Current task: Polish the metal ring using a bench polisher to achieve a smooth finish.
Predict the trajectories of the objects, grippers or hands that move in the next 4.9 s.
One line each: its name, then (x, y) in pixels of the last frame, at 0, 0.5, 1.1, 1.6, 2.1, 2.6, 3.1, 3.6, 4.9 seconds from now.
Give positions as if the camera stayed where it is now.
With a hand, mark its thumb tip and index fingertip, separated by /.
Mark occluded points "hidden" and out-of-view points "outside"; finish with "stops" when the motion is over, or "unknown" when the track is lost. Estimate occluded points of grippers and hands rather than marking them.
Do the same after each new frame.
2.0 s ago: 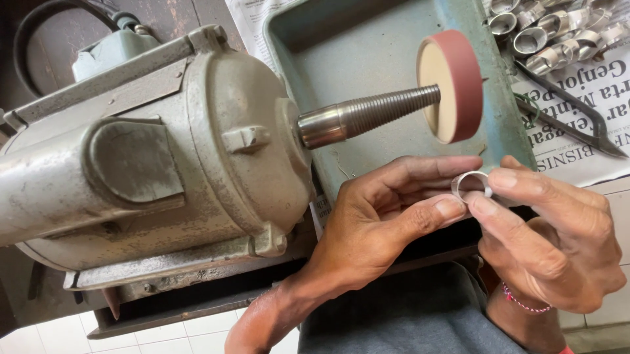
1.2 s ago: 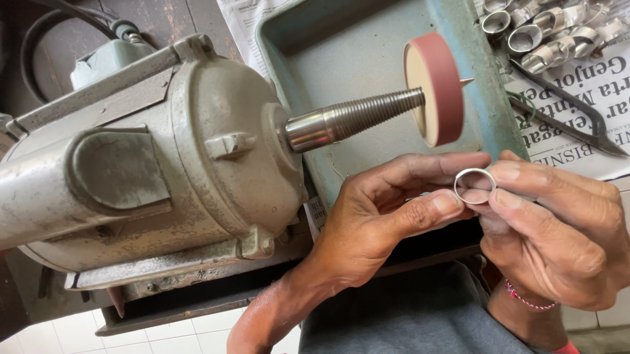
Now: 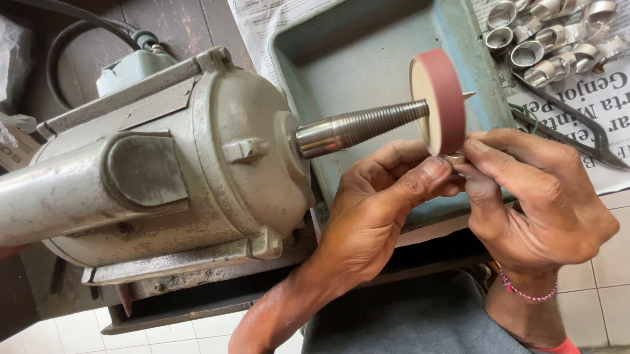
silver metal ring: (453, 155) (449, 156) (450, 157) (451, 157) (466, 167) (456, 158) (452, 157) stops
left hand: (438, 170)/(449, 157) (437, 170)/(449, 152) (437, 163)/(447, 148) (436, 168)/(450, 150) (449, 185)/(450, 166) (440, 170)/(451, 152) (436, 167)/(449, 149) (435, 159)/(450, 146) (434, 159)/(450, 143)
right hand: (478, 161)/(479, 148) (479, 164)/(478, 148) (474, 151)/(475, 145) (477, 171)/(475, 157) (487, 186)/(494, 175) (484, 168)/(484, 160) (477, 160)/(476, 157) (472, 153)/(475, 153) (465, 148)/(473, 156)

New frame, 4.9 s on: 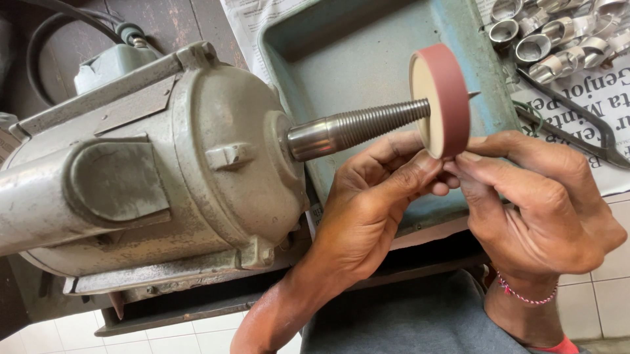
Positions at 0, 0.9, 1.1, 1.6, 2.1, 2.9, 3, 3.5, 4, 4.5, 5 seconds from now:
left hand: (434, 161)/(451, 144) (437, 171)/(456, 151) (437, 165)/(458, 154) (436, 163)/(456, 148) (429, 154)/(450, 151) (436, 167)/(454, 147) (435, 164)/(455, 147) (424, 150)/(449, 150) (434, 168)/(449, 146) (434, 168)/(451, 154) (431, 160)/(448, 146)
right hand: (467, 149)/(475, 157) (483, 166)/(481, 160) (479, 166)/(481, 163) (470, 151)/(476, 162) (467, 144)/(474, 157) (473, 171)/(477, 165) (471, 166)/(476, 163) (448, 146)/(468, 156) (460, 169)/(475, 155) (467, 171)/(481, 150) (460, 148)/(475, 142)

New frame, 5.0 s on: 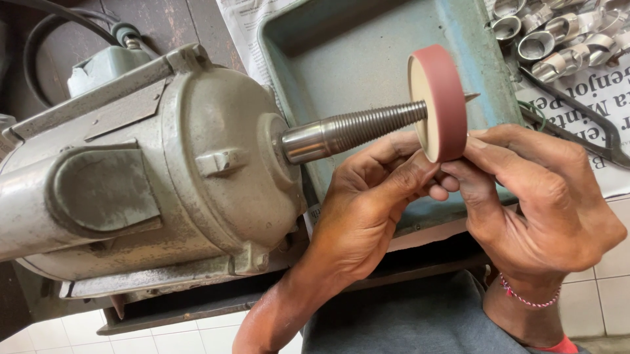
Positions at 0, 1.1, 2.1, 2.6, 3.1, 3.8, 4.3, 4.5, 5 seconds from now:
left hand: (433, 162)/(451, 147) (437, 163)/(459, 148) (427, 153)/(452, 136) (435, 164)/(453, 144) (432, 157)/(452, 140) (425, 145)/(448, 135) (433, 160)/(453, 143) (435, 160)/(455, 143) (432, 152)/(456, 145)
right hand: (463, 149)/(478, 143) (469, 153)/(482, 147) (456, 140)/(477, 139) (469, 156)/(482, 147) (461, 145)/(483, 142) (457, 131)/(476, 138) (464, 151)/(478, 147) (467, 156)/(482, 150) (458, 140)/(476, 145)

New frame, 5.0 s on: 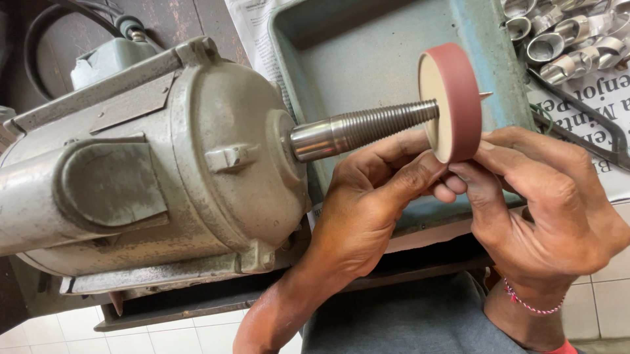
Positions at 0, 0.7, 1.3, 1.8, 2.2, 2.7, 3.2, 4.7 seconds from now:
left hand: (440, 155)/(464, 149) (434, 151)/(460, 146) (449, 164)/(469, 147) (441, 155)/(464, 139) (435, 152)/(454, 133) (434, 154)/(453, 131) (439, 157)/(459, 138) (439, 174)/(451, 151)
right hand: (466, 144)/(485, 149) (463, 142)/(483, 141) (471, 154)/(490, 148) (466, 143)/(484, 145) (464, 140)/(485, 140) (461, 143)/(484, 142) (467, 151)/(486, 151) (471, 168)/(489, 154)

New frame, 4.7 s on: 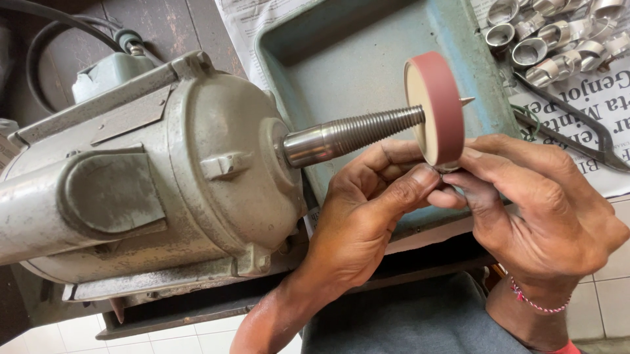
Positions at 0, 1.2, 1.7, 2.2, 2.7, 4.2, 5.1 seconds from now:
silver metal ring: (448, 167) (467, 187) (469, 193) (464, 187) (458, 165) hidden (467, 194)
left hand: (428, 174)/(440, 152) (450, 203)/(463, 174) (454, 212)/(465, 177) (455, 212)/(450, 172) (454, 191)/(446, 162) (436, 164)/(442, 136) (460, 218)/(456, 174)
right hand: (459, 168)/(476, 154) (489, 203)/(493, 190) (488, 200)/(492, 193) (489, 205)/(485, 189) (485, 183)/(482, 165) (454, 146)/(466, 143) (479, 185)/(474, 193)

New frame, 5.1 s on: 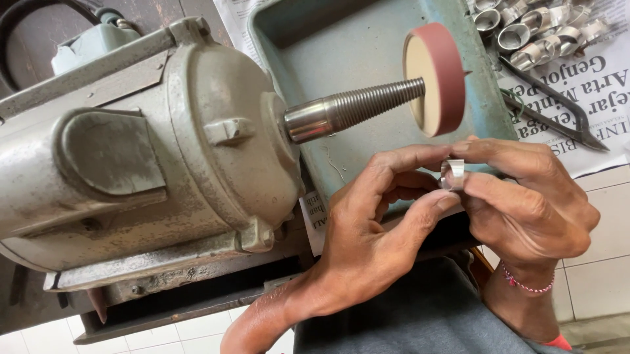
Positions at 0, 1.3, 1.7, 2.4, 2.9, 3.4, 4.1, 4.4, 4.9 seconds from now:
silver metal ring: (453, 174) (424, 145) (422, 145) (432, 150) (437, 152) (432, 154) (435, 152) stops
left hand: (448, 196)/(442, 154) (429, 161)/(425, 129) (430, 154)/(430, 131) (430, 167)/(424, 139) (435, 177)/(420, 141) (434, 175)/(428, 138) (434, 168)/(429, 139) (430, 161)/(430, 134) (427, 161)/(427, 132)
right hand: (463, 167)/(459, 174) (446, 138)/(448, 145) (446, 134)/(444, 139) (459, 152)/(451, 144) (462, 164)/(456, 153) (457, 145)/(451, 153) (459, 146)/(455, 147) (454, 138)/(455, 140) (452, 138)/(446, 135)

